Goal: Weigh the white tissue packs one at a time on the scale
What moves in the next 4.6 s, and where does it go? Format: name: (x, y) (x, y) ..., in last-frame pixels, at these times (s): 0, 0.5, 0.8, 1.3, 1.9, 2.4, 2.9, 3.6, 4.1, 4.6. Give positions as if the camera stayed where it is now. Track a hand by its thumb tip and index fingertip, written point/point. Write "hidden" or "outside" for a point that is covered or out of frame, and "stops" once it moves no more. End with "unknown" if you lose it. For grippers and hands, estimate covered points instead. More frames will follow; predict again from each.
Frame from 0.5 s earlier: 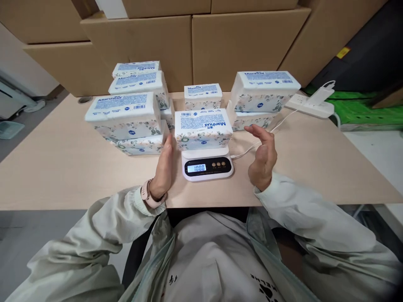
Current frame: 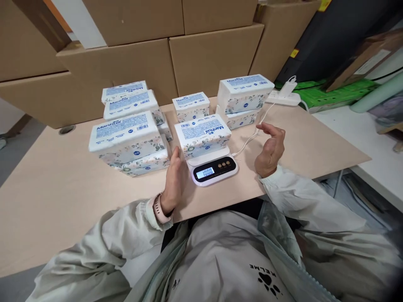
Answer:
white Manhua tissue pack: (202, 136) (202, 136) (202, 136) (202, 136) (202, 136) (207, 130) (261, 122) (241, 107) stops
white Manhua tissue pack: (191, 107) (191, 107) (191, 107) (191, 107) (191, 107) (191, 107) (191, 107) (191, 107) (192, 104) (207, 109)
right hand: (269, 142)/(260, 125) (280, 142)/(252, 135) (280, 146)/(247, 141) (276, 150)/(242, 145) (261, 150)/(238, 142) (235, 148)/(232, 121) (280, 124)/(281, 112) (248, 109)/(246, 95) (203, 97)/(203, 94) (236, 133)/(233, 109)

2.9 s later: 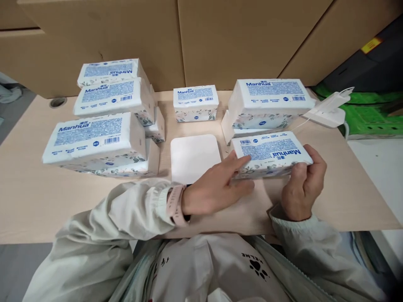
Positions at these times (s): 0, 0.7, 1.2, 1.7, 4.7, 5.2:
white Manhua tissue pack: (271, 154) (255, 121) stops
white Manhua tissue pack: (196, 102) (196, 102) (195, 102) (198, 133) (196, 150) (196, 150)
left hand: (255, 181)/(262, 158) (219, 104)/(211, 89) (172, 92)/(190, 98) (172, 165)/(176, 131) (155, 182)/(159, 160) (154, 181)/(159, 160)
right hand: (296, 164)/(304, 144) (260, 132)/(265, 112) (209, 97)/(214, 89) (230, 172)/(237, 135) unknown

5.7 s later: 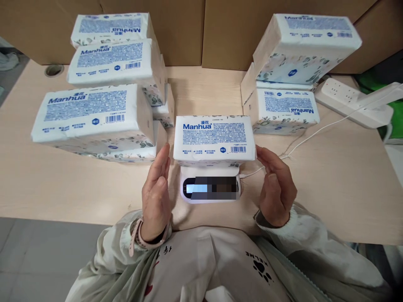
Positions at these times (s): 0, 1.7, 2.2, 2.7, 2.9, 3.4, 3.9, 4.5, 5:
white Manhua tissue pack: (93, 118) (93, 118) (189, 137) (215, 146) stops
left hand: (165, 173)/(167, 147) outside/(46, 111) (132, 215)/(146, 152) (158, 171)/(167, 136) (158, 167)/(169, 134) (158, 175)/(167, 136) unknown
right hand: (267, 175)/(261, 149) (156, 129)/(147, 108) (257, 174)/(231, 124) (279, 157)/(260, 138) (299, 150)/(268, 140) (298, 147)/(265, 143) (305, 145)/(269, 142) (305, 146)/(269, 144) (300, 147)/(265, 151)

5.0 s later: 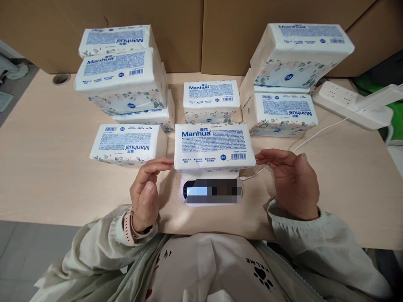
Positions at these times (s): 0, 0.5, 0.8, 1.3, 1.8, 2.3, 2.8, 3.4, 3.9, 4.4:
white Manhua tissue pack: (214, 148) (214, 148) (221, 91) (212, 70) stops
white Manhua tissue pack: (127, 144) (127, 144) (127, 144) (127, 144) (127, 144) (196, 136) (211, 140) stops
left hand: (151, 178)/(169, 168) (159, 177)/(170, 156) (165, 140)/(181, 104) (181, 86)/(183, 67) (65, 155)/(107, 152) (149, 174)/(173, 138) (141, 151)/(157, 131) (142, 154)/(162, 137) (142, 155)/(165, 137) (142, 151)/(163, 137)
right hand: (298, 149)/(264, 153) (273, 157)/(246, 146) (279, 123)/(254, 92) (249, 73)/(244, 60) (133, 150)/(142, 132) (254, 157)/(239, 125) (277, 154)/(259, 142) (273, 152)/(254, 144) (274, 152)/(252, 145) (262, 157)/(252, 137)

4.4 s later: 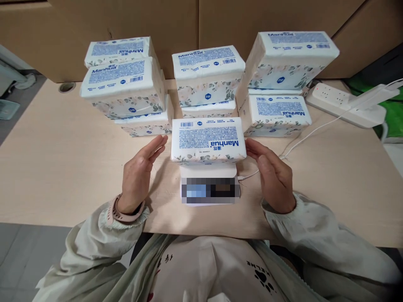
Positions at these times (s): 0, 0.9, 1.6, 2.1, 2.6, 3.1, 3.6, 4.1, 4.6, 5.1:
white Manhua tissue pack: (208, 141) (302, 87) (296, 87) stops
white Manhua tissue pack: (123, 87) (123, 87) (124, 89) (188, 131) (209, 145) stops
left hand: (141, 151)/(161, 138) (269, 98)/(267, 134) (40, 104)/(92, 85) (133, 166)/(142, 139) (153, 158)/(162, 146) (153, 155)/(164, 155) (154, 155)/(165, 157) (152, 158)/(169, 153) stops
right hand: (257, 155)/(246, 137) (327, 93)/(331, 76) (147, 88)/(152, 79) (234, 171)/(225, 129) (284, 150)/(266, 140) (290, 146)/(264, 145) (286, 149)/(262, 147) (278, 151)/(257, 150) (283, 151)/(260, 150) (277, 151)/(259, 151)

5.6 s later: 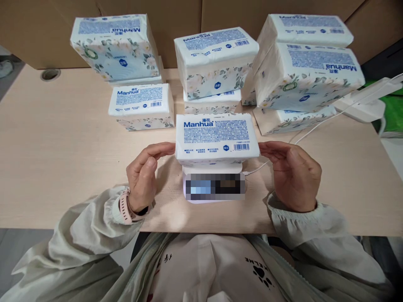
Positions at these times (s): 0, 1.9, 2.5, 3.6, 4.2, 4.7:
white Manhua tissue pack: (142, 106) (206, 124) (221, 141) stops
left hand: (153, 154)/(170, 146) (151, 207)/(158, 137) (165, 168)/(179, 133) (164, 174)/(176, 134) (167, 177)/(179, 134) (166, 179)/(180, 133)
right hand: (289, 146)/(271, 145) (268, 166)/(253, 115) (286, 156)/(273, 137) (288, 155)/(271, 137) (285, 165)/(267, 137) (286, 166)/(265, 139)

